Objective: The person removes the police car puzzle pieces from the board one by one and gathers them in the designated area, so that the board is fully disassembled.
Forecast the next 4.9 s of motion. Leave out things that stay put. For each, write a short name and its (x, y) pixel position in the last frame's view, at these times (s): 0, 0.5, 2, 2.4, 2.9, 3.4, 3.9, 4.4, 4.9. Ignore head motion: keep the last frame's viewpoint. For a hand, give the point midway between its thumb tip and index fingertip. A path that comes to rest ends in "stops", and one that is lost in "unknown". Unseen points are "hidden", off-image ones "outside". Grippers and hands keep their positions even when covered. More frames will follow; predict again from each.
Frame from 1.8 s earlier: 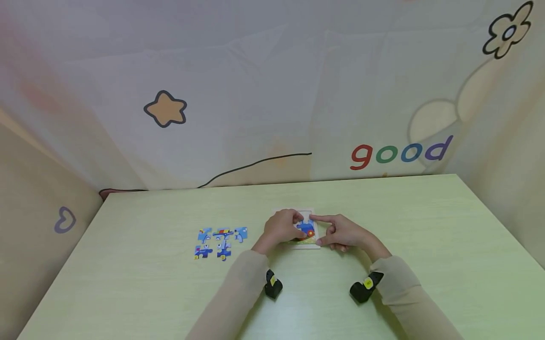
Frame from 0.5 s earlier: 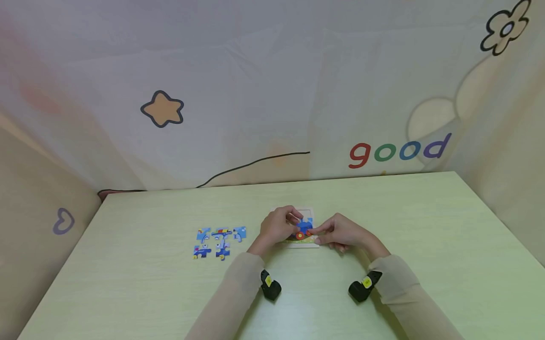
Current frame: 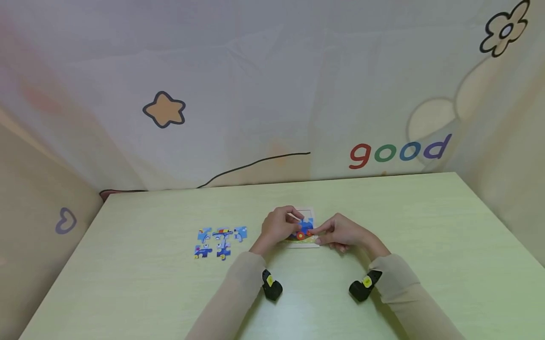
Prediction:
blue puzzle piece: (307, 226) (306, 225) (248, 251) (243, 250) hidden hidden hidden hidden hidden
left hand: (304, 219) (303, 217) (250, 241) (244, 241) (268, 234) (288, 232) stops

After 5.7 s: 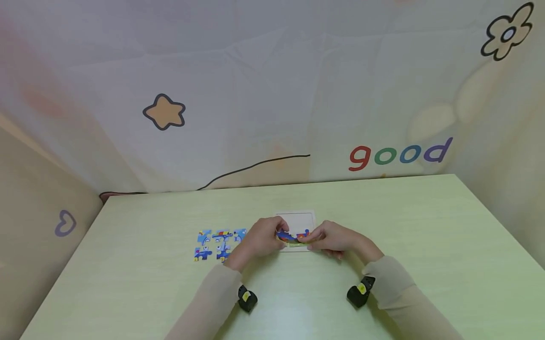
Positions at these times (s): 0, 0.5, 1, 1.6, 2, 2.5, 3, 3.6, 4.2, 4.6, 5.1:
dark blue and yellow corner puzzle piece: (284, 237) (224, 251) (197, 273) stops
puzzle piece with red wheel: (296, 240) (296, 240) (296, 240) (296, 240) (296, 240) (296, 240) (297, 238) (296, 238) (287, 239) (244, 254) (222, 266)
left hand: (288, 233) (236, 247) (208, 269) (205, 263) (236, 252) (289, 235) (298, 234) (298, 235) (287, 233) (247, 245) (225, 258)

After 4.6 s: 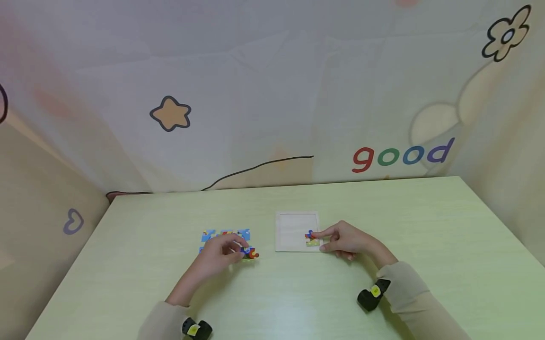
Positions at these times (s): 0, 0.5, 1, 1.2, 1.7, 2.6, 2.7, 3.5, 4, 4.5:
puzzle piece with red wheel: (249, 254) (226, 267) (225, 269) (226, 270) (226, 270) (225, 269) (225, 269) (225, 269) hidden hidden
yellow, red and blue corner puzzle piece: (312, 239) (312, 239) (312, 239) (312, 239) (312, 239) (312, 235) (312, 235) (312, 236) (283, 239) (248, 261)
left hand: (252, 246) (229, 259) (228, 261) (227, 260) (261, 249) (313, 231) (313, 231) (309, 230) (284, 231) (252, 252)

